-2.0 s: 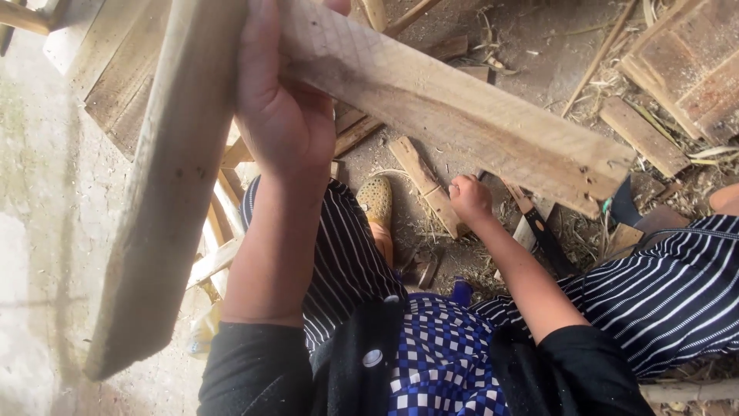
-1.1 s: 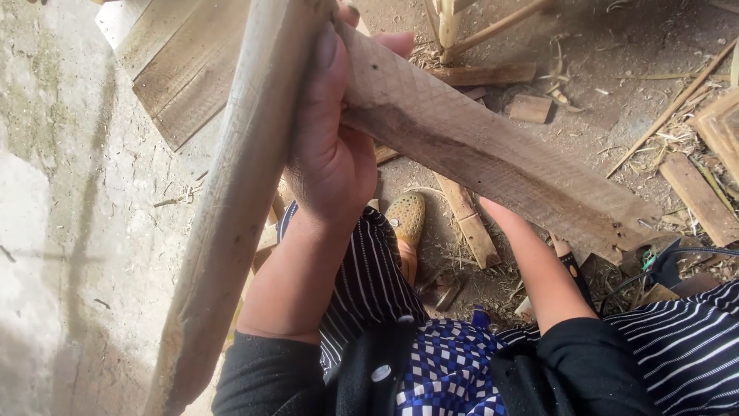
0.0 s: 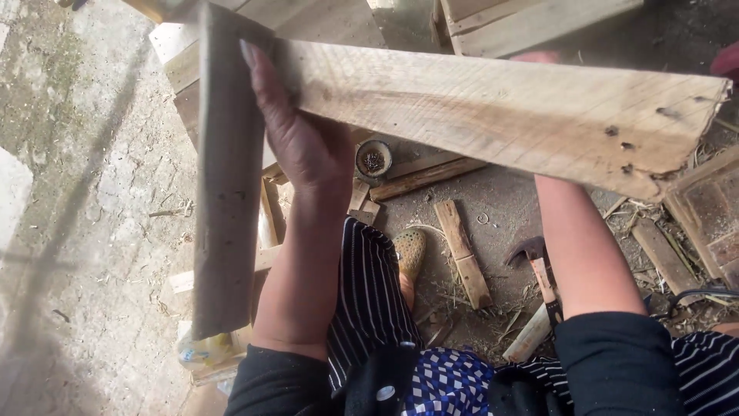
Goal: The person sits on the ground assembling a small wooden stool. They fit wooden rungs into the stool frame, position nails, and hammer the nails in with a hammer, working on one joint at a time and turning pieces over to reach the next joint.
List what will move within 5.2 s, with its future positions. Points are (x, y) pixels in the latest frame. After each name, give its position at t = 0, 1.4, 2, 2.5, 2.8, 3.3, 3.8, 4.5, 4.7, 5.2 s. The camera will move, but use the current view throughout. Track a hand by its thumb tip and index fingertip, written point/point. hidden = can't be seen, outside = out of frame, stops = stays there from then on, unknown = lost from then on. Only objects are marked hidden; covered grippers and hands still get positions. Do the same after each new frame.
L-shaped pair of joined wooden slats: (450, 106) (542, 217) (583, 268) (576, 288) (561, 267) (514, 229) (511, 244) (472, 233) (464, 232) (471, 237)
left hand: (266, 69)/(265, 28) (459, 113)/(447, 105) (535, 154)/(523, 140) (544, 207)/(529, 209) (518, 224)/(508, 237) (464, 228)/(455, 241) (454, 232)/(440, 240) (432, 218)/(408, 232) (424, 216)/(403, 229) (483, 261)/(488, 224)
right hand: (513, 82)/(511, 74) (659, 358)/(666, 321) outside/(705, 367) outside/(691, 411) (698, 349)/(689, 344) (649, 265)/(646, 264) (618, 244)/(608, 248) (536, 242)/(538, 231) (520, 247)/(528, 232) (519, 259)/(534, 238)

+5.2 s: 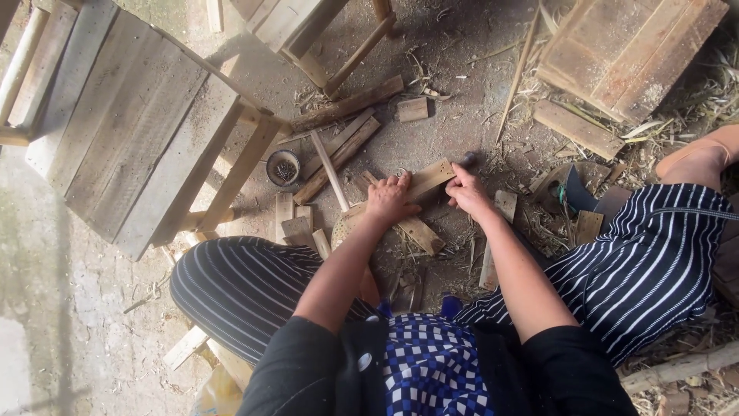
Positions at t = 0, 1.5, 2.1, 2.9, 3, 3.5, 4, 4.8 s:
L-shaped pair of joined wooden slats: (398, 192) (411, 202) (408, 205) stops
claw hammer with black grip: (471, 161) (513, 198) (481, 194) (482, 211) (485, 210) (499, 196) (506, 182) (506, 178)
left hand: (417, 206)/(405, 173) (424, 208)/(419, 184) stops
right hand: (448, 188)/(453, 165) (501, 194)/(512, 174) (479, 205)/(480, 190) (476, 216)/(479, 196) (478, 214)/(481, 195) (493, 202)/(492, 182) (499, 187)/(494, 174) (498, 176)/(493, 172)

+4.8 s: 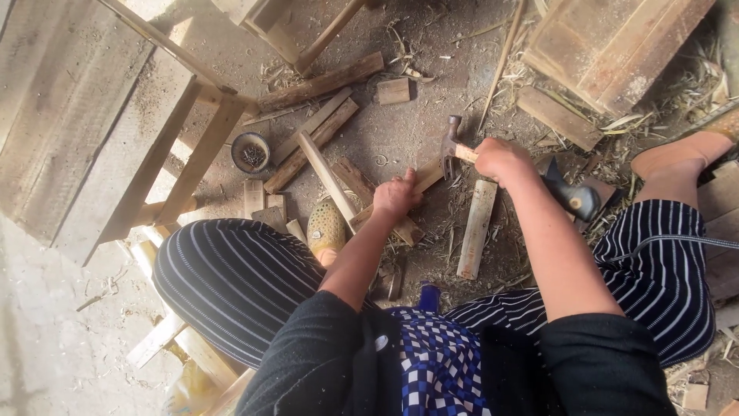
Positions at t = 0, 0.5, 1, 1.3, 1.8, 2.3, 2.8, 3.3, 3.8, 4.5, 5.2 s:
L-shaped pair of joined wooden slats: (395, 196) (396, 198) (398, 197) (397, 196) (398, 195) (399, 196) (398, 196) (395, 194) (398, 190) (433, 167) (441, 178)
claw hammer with black grip: (499, 165) (505, 151) (485, 184) (480, 203) (477, 206) (472, 211) (458, 206) (488, 203) (493, 198) (494, 219) (494, 219)
left hand: (418, 199)/(409, 172) (421, 199)/(408, 173) (424, 198)/(409, 178) (419, 197)/(408, 179) (416, 199)/(406, 183) (416, 199)/(407, 184) (425, 200)/(410, 187) (422, 200)/(407, 185) (429, 199)/(410, 181) (452, 191)/(459, 144) (369, 91)/(337, 67)
right hand: (491, 164)/(485, 159) (493, 156)/(492, 155) (480, 187)/(477, 173) (471, 206)/(477, 178) (465, 209)/(476, 179) (462, 215)/(471, 185) (450, 223)/(459, 189) (476, 194)/(492, 173) (476, 194)/(499, 173) (523, 151)/(518, 152) (543, 161)/(539, 160)

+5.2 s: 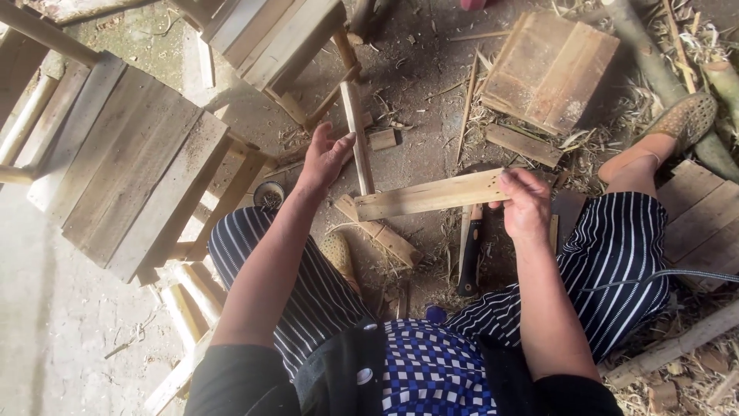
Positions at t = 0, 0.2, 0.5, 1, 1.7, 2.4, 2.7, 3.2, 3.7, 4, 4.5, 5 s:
L-shaped pair of joined wooden slats: (421, 198) (422, 185) (412, 180) (402, 186) (396, 188) (398, 186) (407, 186) (416, 196) (412, 187) stops
left hand: (355, 133)/(332, 121) (342, 135)/(337, 135) (342, 154)/(353, 137) (339, 161)/(335, 150) (327, 162)/(327, 152) (339, 165)/(338, 159) (359, 170)/(354, 161) (374, 189)/(370, 179) (372, 190)/(362, 175) (374, 192)/(364, 180) (365, 192)/(361, 187) (370, 194)/(364, 191)
right hand: (504, 174)/(501, 174) (523, 167)/(521, 168) (518, 165)/(514, 164) (487, 169)/(487, 171) (481, 175)/(476, 172) (474, 186)/(470, 168) (477, 185)/(476, 168) (474, 201)/(475, 187) (467, 193)/(471, 178) (468, 195)/(483, 174) (467, 203)/(471, 194) (458, 213)/(459, 210)

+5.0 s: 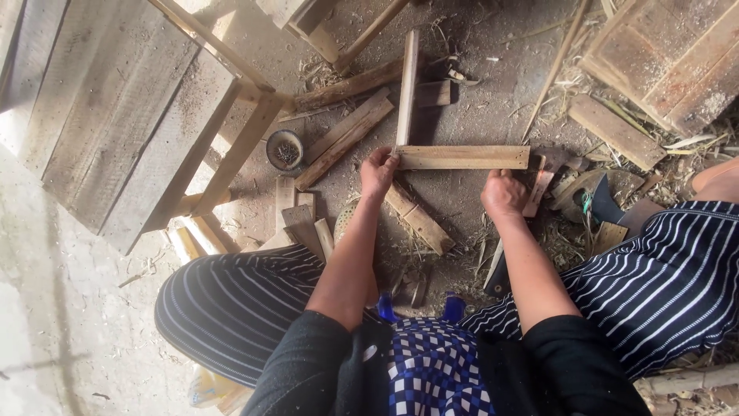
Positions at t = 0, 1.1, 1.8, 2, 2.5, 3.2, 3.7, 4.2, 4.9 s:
L-shaped pair of joined wooden slats: (454, 157) (445, 161) (445, 161) (445, 161) (445, 161) (445, 161) (445, 161) (440, 167) (426, 168)
claw hammer with black grip: (531, 208) (531, 208) (531, 208) (531, 208) (520, 233) (569, 226) (559, 224) stops
short pale wooden slat: (495, 260) (495, 260) (495, 260) (495, 260) (495, 260) (495, 260) (495, 260) (504, 249) (530, 210)
left hand: (399, 156)/(392, 150) (454, 180)/(459, 174) (454, 183)/(456, 185) (445, 174)/(447, 178) (457, 175)/(459, 178) (430, 162)/(430, 163) (427, 161)/(426, 162) (414, 155)/(413, 156) (397, 143)/(397, 145)
right hand: (494, 183)/(496, 178) (468, 181)/(471, 178) (470, 198)/(469, 190) (516, 195)/(518, 189) (503, 219)/(523, 202) (554, 215)/(563, 205) (498, 226)/(521, 210) (495, 235)/(510, 217) (511, 188)/(523, 179)

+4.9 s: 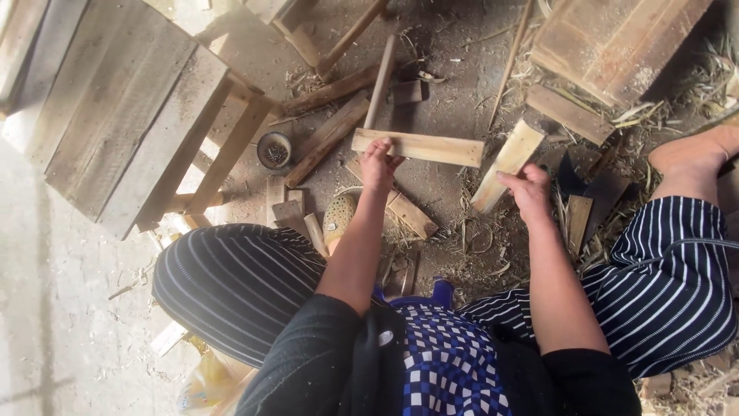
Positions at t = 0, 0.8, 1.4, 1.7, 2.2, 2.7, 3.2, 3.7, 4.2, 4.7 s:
L-shaped pair of joined wooden slats: (412, 147) (399, 127) (403, 148) (400, 159) (378, 139) (304, 88) (274, 117) (366, 176) (390, 195) (397, 197)
short pale wooden slat: (508, 166) (538, 132) (481, 143) (476, 147) (470, 177) (510, 210) (510, 210) (510, 210) hidden hidden
rough brown notched wood piece: (396, 201) (396, 201) (396, 201) (396, 201) (396, 201) (396, 201) (405, 184) (473, 174) (469, 158) (470, 154)
left hand: (386, 137)/(386, 138) (420, 136)/(420, 140) (419, 157)/(421, 159) (417, 163)/(419, 166) (405, 135)/(393, 137) (359, 96)/(341, 115) (349, 111)/(337, 127) (400, 165)/(400, 173) (418, 182)/(420, 188) (424, 185)/(425, 188)
right hand: (495, 174)/(506, 165) (521, 127)/(527, 120) (460, 143)/(469, 132) (456, 153)/(468, 119) (471, 185)/(474, 179) (432, 215)/(444, 209) (453, 214)/(456, 197) (490, 148)/(493, 133) (463, 144)/(469, 127) (460, 134)/(464, 124)

